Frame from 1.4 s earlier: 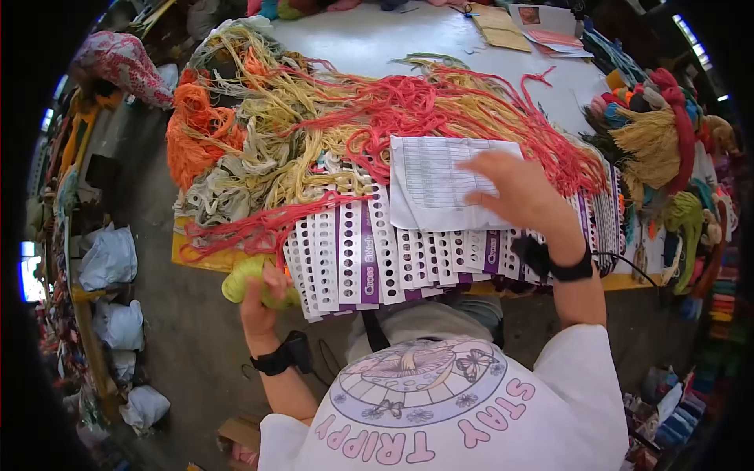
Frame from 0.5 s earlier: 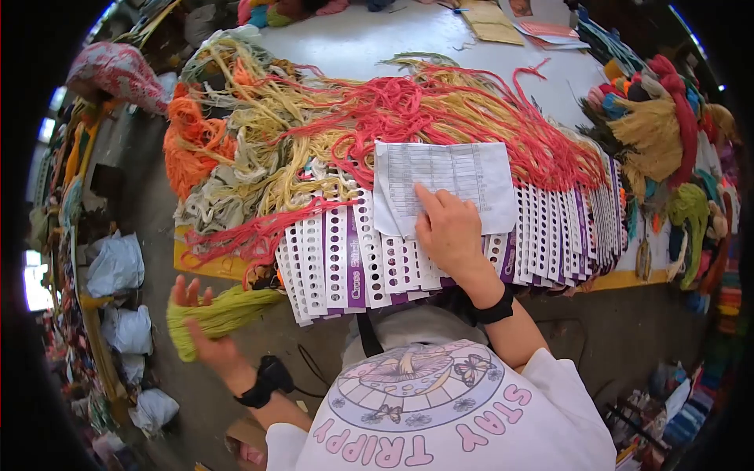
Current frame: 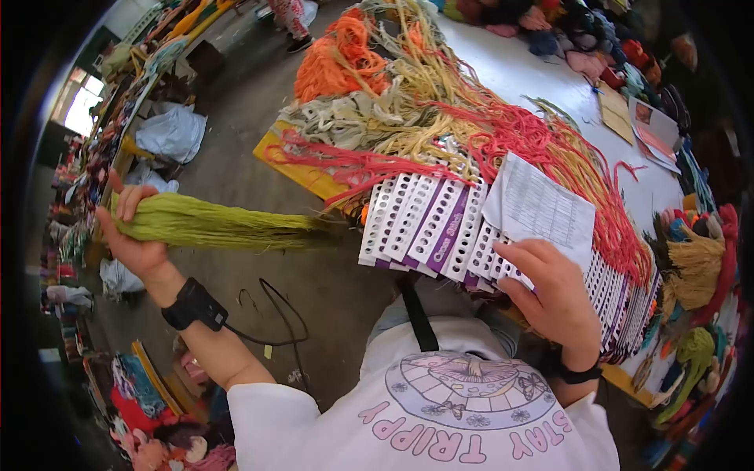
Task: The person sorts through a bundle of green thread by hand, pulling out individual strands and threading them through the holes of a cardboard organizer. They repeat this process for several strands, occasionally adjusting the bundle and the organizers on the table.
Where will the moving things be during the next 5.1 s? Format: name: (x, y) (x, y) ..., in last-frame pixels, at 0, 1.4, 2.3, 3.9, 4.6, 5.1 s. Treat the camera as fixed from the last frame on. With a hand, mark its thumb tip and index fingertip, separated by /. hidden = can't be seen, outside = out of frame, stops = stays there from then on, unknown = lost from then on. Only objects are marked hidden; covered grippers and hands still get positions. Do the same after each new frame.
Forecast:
green thread bundle: (206, 223) (335, 176) (337, 167) (281, 217) (338, 191) (336, 192)
left hand: (103, 211)/(118, 169) (336, 146)/(378, 142) (363, 141)/(381, 143) (328, 180)/(343, 181) (376, 184)/(381, 188) (368, 176)/(374, 181)
right hand: (512, 282)/(506, 250) (375, 175)/(375, 170) (398, 152)/(390, 158) (439, 128)/(431, 129) (379, 175)/(385, 176) (381, 177)/(384, 172)

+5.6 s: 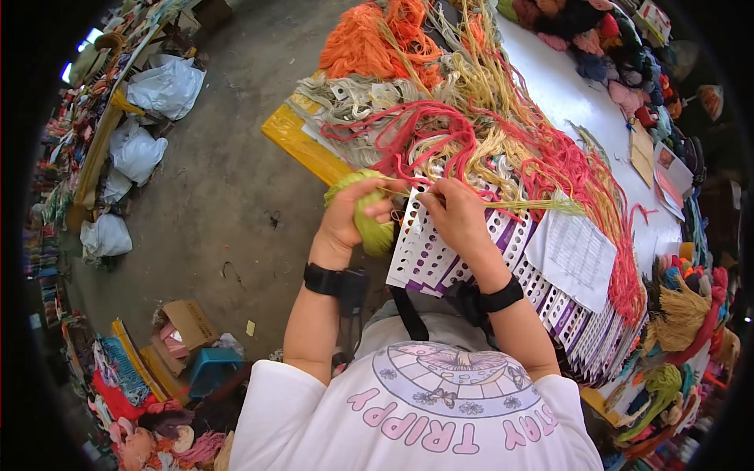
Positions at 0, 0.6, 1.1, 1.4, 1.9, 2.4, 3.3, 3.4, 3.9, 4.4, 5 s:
green thread bundle: (365, 210) (260, 218) (400, 203) (418, 212) (421, 214) (404, 209) (304, 225) (307, 228) (245, 232) (388, 199) (383, 199)
green thread strand: (518, 205) (336, 193) hidden hidden hidden hidden hidden hidden hidden hidden hidden
green thread strand: hidden hidden hidden hidden hidden hidden (545, 249) (553, 271) (548, 251) (538, 220) (539, 218)
white perforated organizer card: (411, 239) (411, 239) (417, 266) (417, 266) (417, 266) (417, 266) (417, 266) (417, 266) (417, 266) (417, 266) (422, 240)
left hand: (385, 182)/(400, 181) (243, 181)/(254, 176) (432, 181)/(461, 181) (445, 186)/(474, 192) (462, 206)/(475, 202) (449, 196)/(460, 188) (226, 200)/(237, 194) (221, 205)/(231, 203) (211, 214)/(221, 210) (433, 190)/(434, 195) (429, 196)/(434, 203)
right hand: (428, 193)/(435, 195) (429, 191)/(432, 188) (468, 196)/(458, 197) (478, 212)/(468, 208) (475, 213)/(467, 213) (470, 211)/(465, 208) (690, 280)/(689, 274) (709, 287)/(704, 287) (707, 251)/(709, 240) (441, 201)/(443, 195) (445, 201)/(448, 194)

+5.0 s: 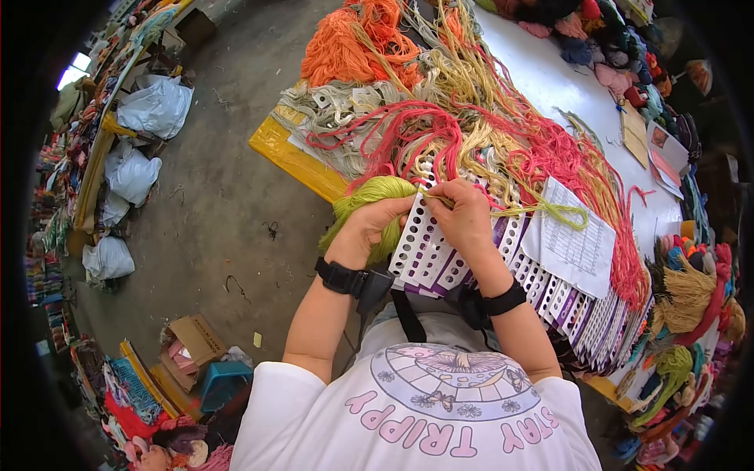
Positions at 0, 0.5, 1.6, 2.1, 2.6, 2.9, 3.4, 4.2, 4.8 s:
green thread bundle: (371, 204) (369, 207) (388, 197) (403, 201) (400, 199) (315, 219) (391, 196) (389, 195) (384, 200)
white perforated organizer card: (412, 241) (410, 241) (433, 270) (433, 270) (433, 270) (433, 270) (433, 270) (442, 240) (440, 242)
left hand: (416, 197)/(423, 203) (395, 185)/(403, 188) (435, 171)/(461, 175) (462, 191)/(475, 186) (462, 194)/(472, 189) (219, 179)/(239, 152) (451, 193)/(455, 198) (446, 191)/(451, 196) (412, 176)/(430, 182)
right hand: (433, 200)/(435, 193) (431, 196)/(440, 198) (463, 195)/(454, 193) (483, 205)/(473, 206) (483, 208)/(477, 205) (670, 257)/(670, 243) (458, 204)/(448, 196) (456, 202)/(461, 196) (460, 198)/(463, 193)

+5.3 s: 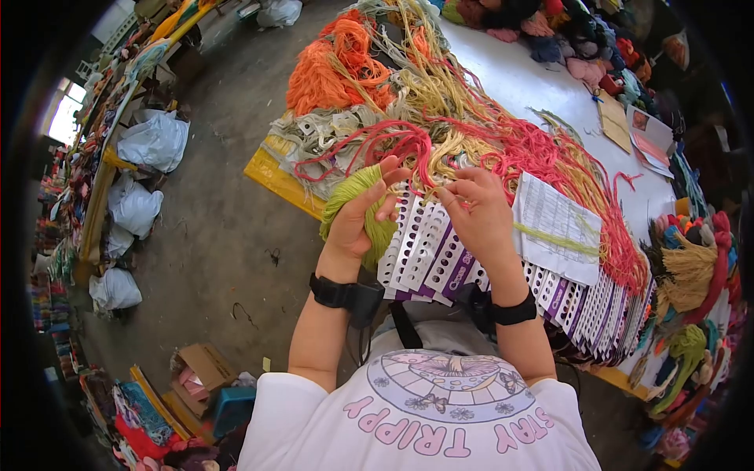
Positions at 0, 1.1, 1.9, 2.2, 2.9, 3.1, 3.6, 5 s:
green thread bundle: (359, 206) (364, 205) (366, 208) (372, 210) (370, 208) (264, 208) (363, 175) (461, 195)
green thread strand: (536, 234) (532, 235) (536, 210) (535, 211) (533, 225) (335, 194) hidden hidden
white perforated organizer card: (399, 241) (399, 241) (413, 241) (416, 242) (413, 248) (444, 258) stops
left hand: (375, 182)/(390, 161) (412, 195)/(416, 194) (415, 201)/(418, 208) (418, 202)/(425, 207) (393, 195)/(395, 200) (235, 172)/(240, 175) (435, 114)/(474, 125) (516, 164)/(529, 165)
right hand: (449, 189)/(455, 185) (429, 201)/(426, 195) (435, 203)/(437, 199) (433, 207)/(434, 200) (436, 190)/(442, 197) (434, 199)/(440, 188) (476, 157)/(462, 151) (522, 198)/(523, 190)

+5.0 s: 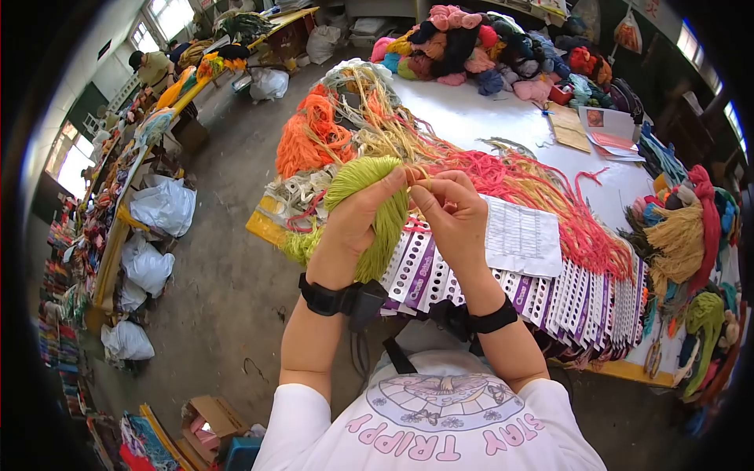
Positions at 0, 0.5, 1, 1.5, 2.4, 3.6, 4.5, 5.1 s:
green thread bundle: (368, 200) (355, 196) (346, 193) (284, 241) (340, 236) (343, 240) (271, 236) (241, 248)
green thread strand: hidden hidden hidden hidden (481, 226) (479, 226) (331, 239) (321, 239)
left hand: (398, 169)/(418, 170) (387, 173)/(398, 168) (385, 177)/(391, 174) (202, 222)/(215, 200) (382, 224)/(384, 229) (358, 216)/(366, 217) (288, 234)/(292, 235) (218, 211)/(230, 206)
right hand: (416, 193)/(418, 188) (399, 191)/(401, 186) (400, 187)/(402, 192) (639, 200)/(636, 196) (390, 226)/(394, 225) (397, 228)/(403, 227) (389, 255)/(407, 225) (381, 235)/(391, 216)

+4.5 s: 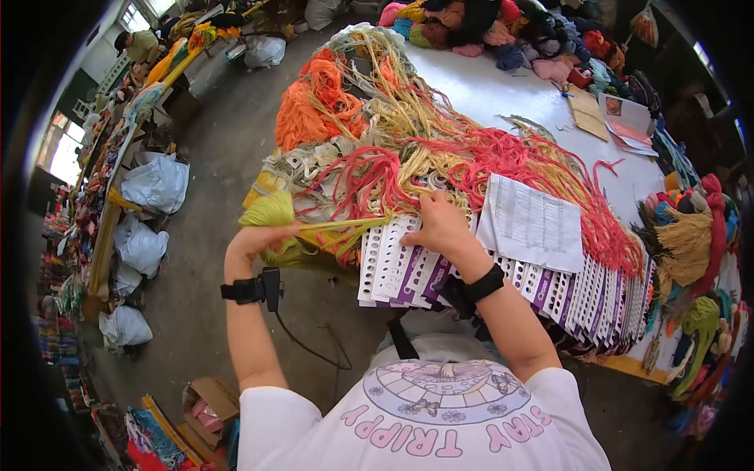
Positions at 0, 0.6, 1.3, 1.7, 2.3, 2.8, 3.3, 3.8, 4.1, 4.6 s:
green thread bundle: (273, 221) (239, 236) (397, 207) (396, 201) (326, 216) (366, 221) (359, 220) (362, 219) (366, 215) (380, 220)
white perforated organizer card: (370, 261) (370, 261) (370, 261) (370, 261) (370, 261) (370, 261) (404, 253) (405, 249) (405, 250) (409, 260)
left hand: (293, 219)/(296, 220) (211, 196)/(224, 188) (419, 156)/(449, 164) (437, 166)/(453, 166) (281, 167)/(300, 152) (421, 210)/(426, 209) (405, 215)/(409, 219) (402, 207)/(406, 209) (399, 202)/(406, 203) (419, 217)/(420, 219)
right hand: (408, 242)/(427, 209) (401, 222)/(412, 200) (466, 177)/(457, 182) (468, 183)/(456, 186) (607, 186)/(599, 176) (432, 207)/(426, 204) (428, 212)/(433, 211) (427, 217)/(431, 211) (426, 204)/(434, 214) (430, 202)/(438, 217)

